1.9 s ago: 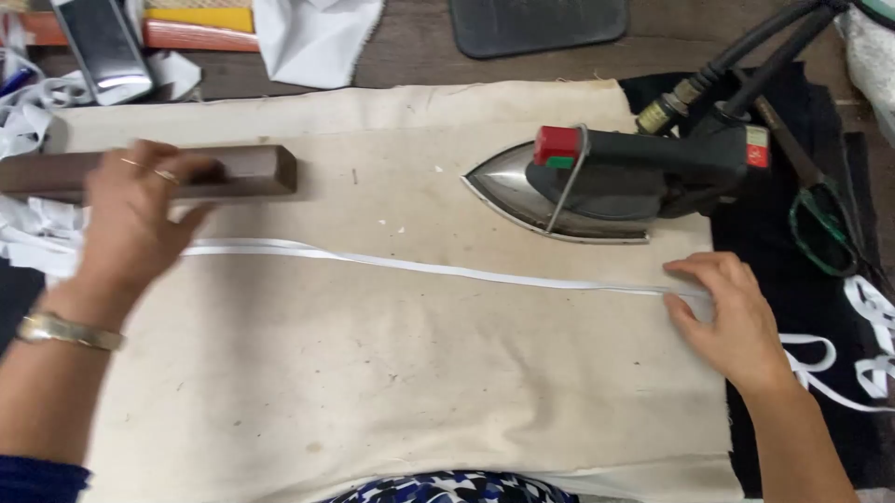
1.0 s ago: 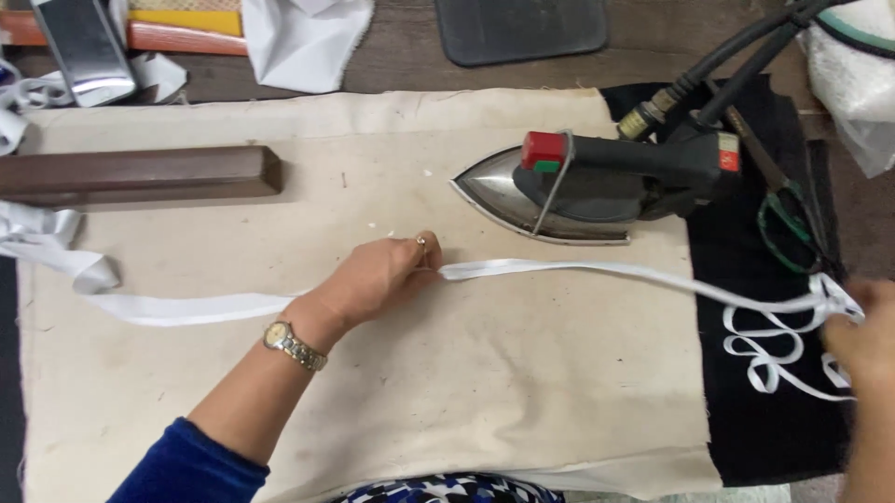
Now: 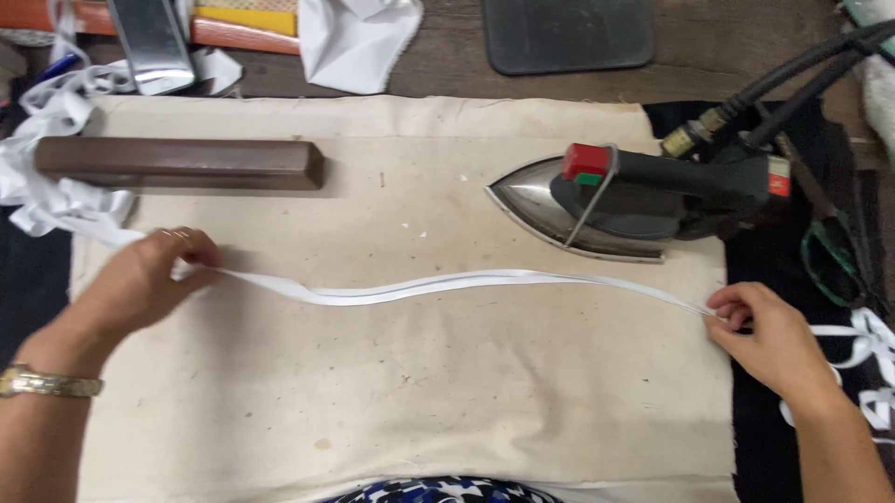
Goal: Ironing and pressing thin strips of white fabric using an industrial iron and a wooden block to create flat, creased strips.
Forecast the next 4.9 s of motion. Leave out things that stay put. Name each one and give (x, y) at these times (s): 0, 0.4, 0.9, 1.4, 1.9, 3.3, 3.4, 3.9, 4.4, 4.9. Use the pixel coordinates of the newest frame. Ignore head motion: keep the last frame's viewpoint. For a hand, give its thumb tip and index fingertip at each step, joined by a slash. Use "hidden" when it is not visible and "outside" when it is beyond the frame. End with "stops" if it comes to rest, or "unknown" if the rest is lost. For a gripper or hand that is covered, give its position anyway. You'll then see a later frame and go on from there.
industrial steam iron: (633, 198) (633, 198) (633, 198) (633, 198) (633, 198) (633, 198) (633, 198) (626, 200) (686, 256) (682, 261)
long white fabric strip: (447, 282) (451, 259) (471, 273) (529, 288) (538, 293) (550, 295) (551, 295) (549, 300) (449, 271) (448, 271)
left hand: (215, 276)/(215, 266) (204, 202)/(198, 200) (353, 230)/(374, 226) (506, 284)/(510, 269) (514, 289)/(518, 284) (526, 306)/(533, 298) (521, 300)/(539, 289) (518, 301)/(536, 294) (520, 302)/(535, 293) (511, 300)/(531, 289)
right hand: (711, 325)/(711, 308) (728, 339)/(729, 336) (716, 318)/(704, 294) (699, 322)/(687, 308) (609, 319)/(597, 308) (647, 290)/(637, 280) (703, 229)/(699, 204) (583, 193)/(639, 197) (692, 267)/(714, 267) (684, 277)/(702, 273)

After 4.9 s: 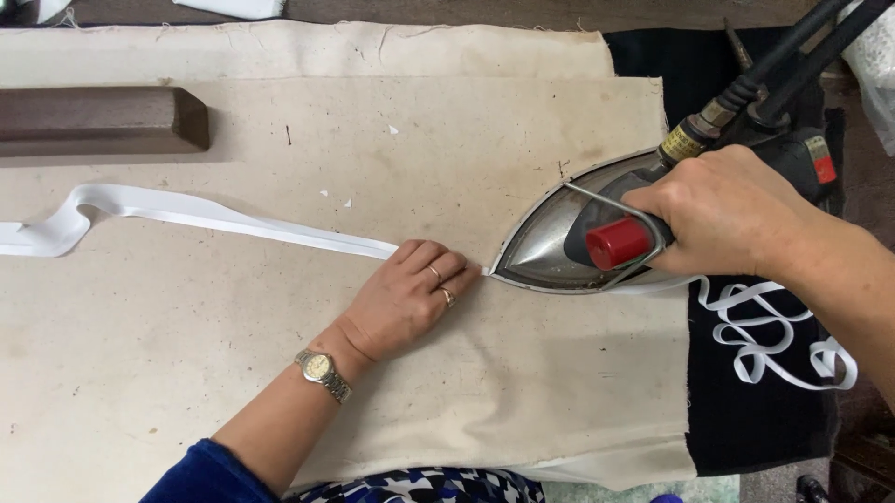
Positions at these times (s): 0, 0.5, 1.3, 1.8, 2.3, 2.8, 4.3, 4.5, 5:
industrial steam iron: (643, 224) (637, 224) (631, 225) (632, 223) (617, 221) (613, 221) (586, 218) (582, 218) (576, 217)
long white fabric strip: (380, 250) (371, 249) (359, 247) (358, 247) (357, 247) (335, 242) (314, 239) (312, 239) (288, 234)
left hand: (456, 279)/(478, 266) (451, 275)/(462, 270) (437, 269)/(455, 264) (442, 272)/(453, 269) (442, 273)/(454, 269) (417, 270)/(432, 265) (399, 267)/(415, 261) (400, 266)/(416, 260) (372, 260)/(394, 251)
right hand: (646, 243)/(665, 239) (631, 247)/(657, 240) (626, 247)/(650, 241) (624, 245)/(651, 240) (604, 247)/(632, 238) (599, 247)/(633, 239) (582, 243)/(599, 234) (574, 240)/(598, 234) (568, 239)/(595, 237)

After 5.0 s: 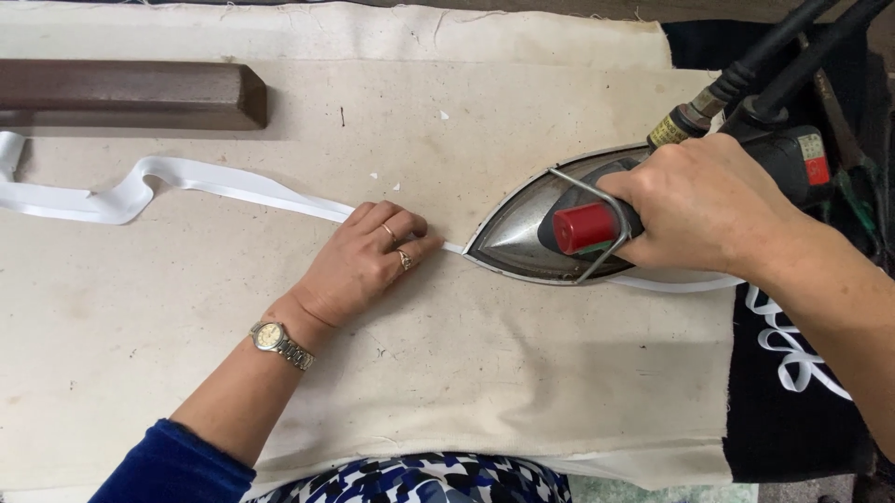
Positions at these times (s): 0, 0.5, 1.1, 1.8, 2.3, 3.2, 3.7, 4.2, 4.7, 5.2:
industrial steam iron: (625, 210) (616, 210) (628, 212) (610, 212) (607, 211) (587, 209) (568, 207) (564, 206) (564, 207) (552, 204)
long white fabric strip: (340, 212) (336, 212) (334, 212) (336, 212) (320, 210) (299, 205) (297, 205) (266, 199) (271, 201) (276, 201)
left hand: (419, 242)/(441, 234) (421, 246)/(438, 238) (423, 233)/(434, 237) (421, 234)/(436, 236) (408, 237)/(421, 234) (387, 231)/(402, 229) (387, 234)/(402, 230) (360, 231)/(381, 222) (364, 234)/(373, 232) (367, 237)/(371, 234)
right hand: (619, 230)/(648, 229) (613, 229)/(635, 223) (626, 228)/(647, 231) (604, 223)/(628, 227) (605, 226)/(627, 229) (580, 227)/(606, 225) (557, 223)/(580, 217) (550, 223)/(582, 221) (549, 222)/(580, 217) (536, 219)/(566, 214)

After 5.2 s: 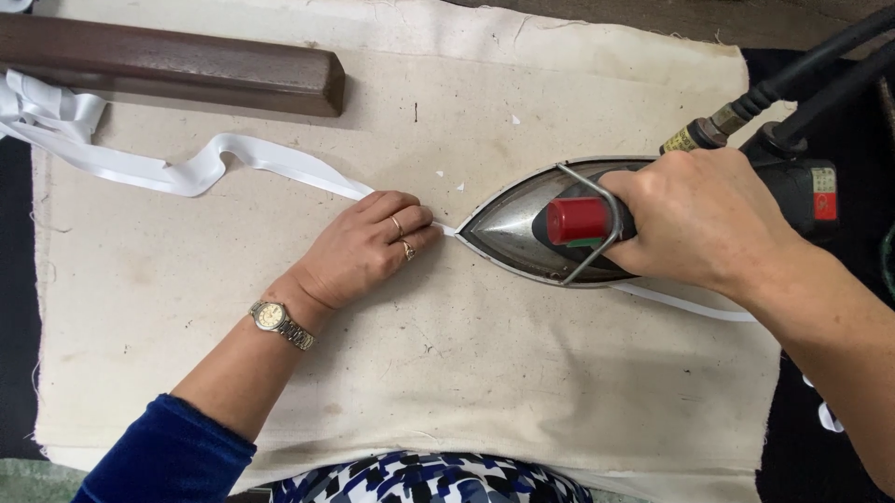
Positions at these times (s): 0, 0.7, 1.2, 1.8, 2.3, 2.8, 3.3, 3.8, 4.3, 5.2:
industrial steam iron: (622, 219) (610, 216) (610, 215) (587, 209) (586, 210) (578, 208) (580, 202) (598, 211) (633, 215) (780, 207)
brown wooden block: (164, 64) (164, 64) (164, 64) (164, 64) (164, 64) (164, 64) (165, 64) (266, 142) (293, 157) (399, 203)
long white fabric strip: (357, 190) (321, 176) (322, 180) (306, 174) (292, 171) (292, 174) (659, 282) stops
left hand: (431, 233)/(434, 230) (405, 221)/(423, 213) (403, 222)/(416, 218) (392, 217)/(410, 209) (376, 211)/(392, 205) (383, 212)/(397, 205) (223, 106)/(221, 32) (286, 184)/(326, 125) (325, 201)/(362, 147) (439, 238)/(480, 192)
right hand: (604, 232)/(636, 231) (591, 232)/(623, 231) (592, 229)/(616, 227) (566, 221)/(596, 220) (574, 220)/(590, 217) (559, 217)/(584, 217) (576, 217)/(575, 214) (589, 225)/(595, 224) (617, 233)/(624, 228) (741, 183)/(790, 206)

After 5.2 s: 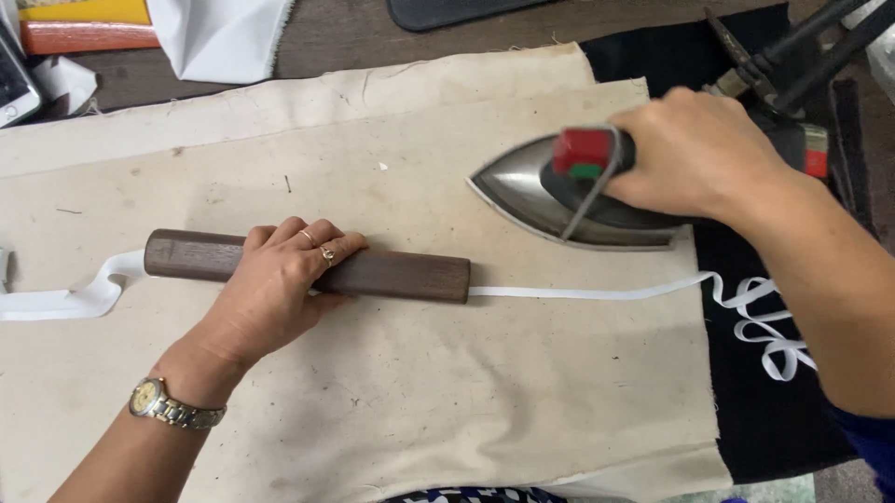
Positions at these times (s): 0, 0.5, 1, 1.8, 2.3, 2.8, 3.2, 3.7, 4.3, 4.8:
industrial steam iron: (632, 186) (580, 160) (571, 167) stops
brown wooden block: (308, 265) (381, 266) (344, 236) (77, 185) stops
long white fabric strip: (496, 292) (496, 292) (496, 292) (381, 316) (405, 305) (419, 301) (417, 303) (260, 295) (355, 300) (375, 317)
left hand: (338, 293)/(363, 241) (406, 285)/(434, 239) (356, 261)/(397, 226) (170, 309)/(146, 261) (135, 304)/(147, 278) (181, 291)/(174, 270) (221, 305)/(206, 298) outside (3, 343)/outside (157, 295)/(159, 282)
right hand: (584, 175)/(635, 186) (556, 143)/(575, 134) (573, 171)/(581, 113) (679, 295)/(671, 280) (689, 297)/(685, 274) (648, 314)/(641, 293) (666, 307)/(659, 296) (659, 301)/(653, 290) (664, 308)/(652, 303) (658, 307)/(651, 305)

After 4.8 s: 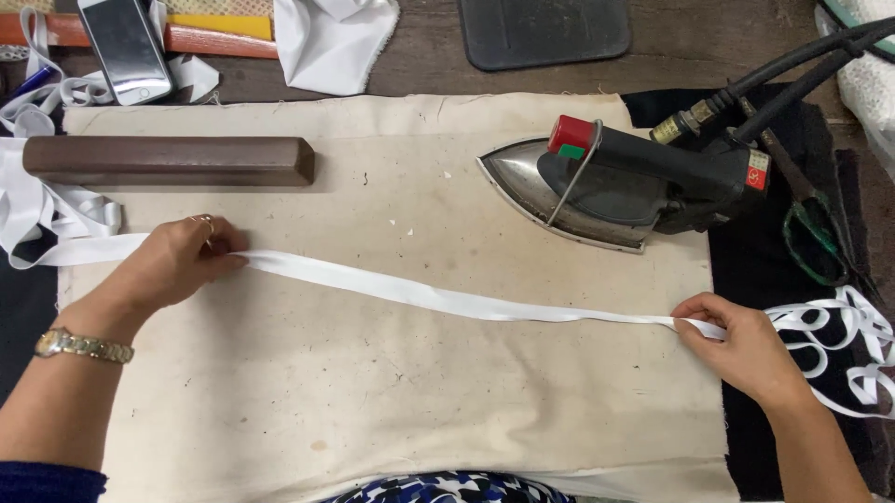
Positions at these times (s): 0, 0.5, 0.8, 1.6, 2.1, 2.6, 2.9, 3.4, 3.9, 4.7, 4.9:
industrial steam iron: (618, 186) (618, 186) (618, 186) (618, 186) (618, 186) (618, 186) (618, 186) (618, 186) (609, 183) (610, 222) (602, 224)
long white fabric strip: (434, 298) (437, 288) (442, 288) (435, 287) (488, 293) (494, 295) (494, 296) (490, 294) (485, 293) (382, 278) (382, 278)
left hand: (236, 260)/(239, 250) (211, 265)/(220, 255) (216, 235)/(204, 224) (233, 252)/(218, 225) (462, 292)/(468, 280) (465, 300)/(464, 296) (466, 297)/(470, 295) (463, 300)/(475, 287) stops
right hand: (679, 323)/(673, 322) (674, 324)/(668, 312) (681, 325)/(675, 313) (655, 307)/(648, 295) (534, 312)/(521, 299) (537, 314)/(522, 301) (536, 313)/(521, 301) (601, 231)/(594, 220) (579, 176)/(600, 179) (611, 238)/(623, 241) (606, 241)/(617, 242)

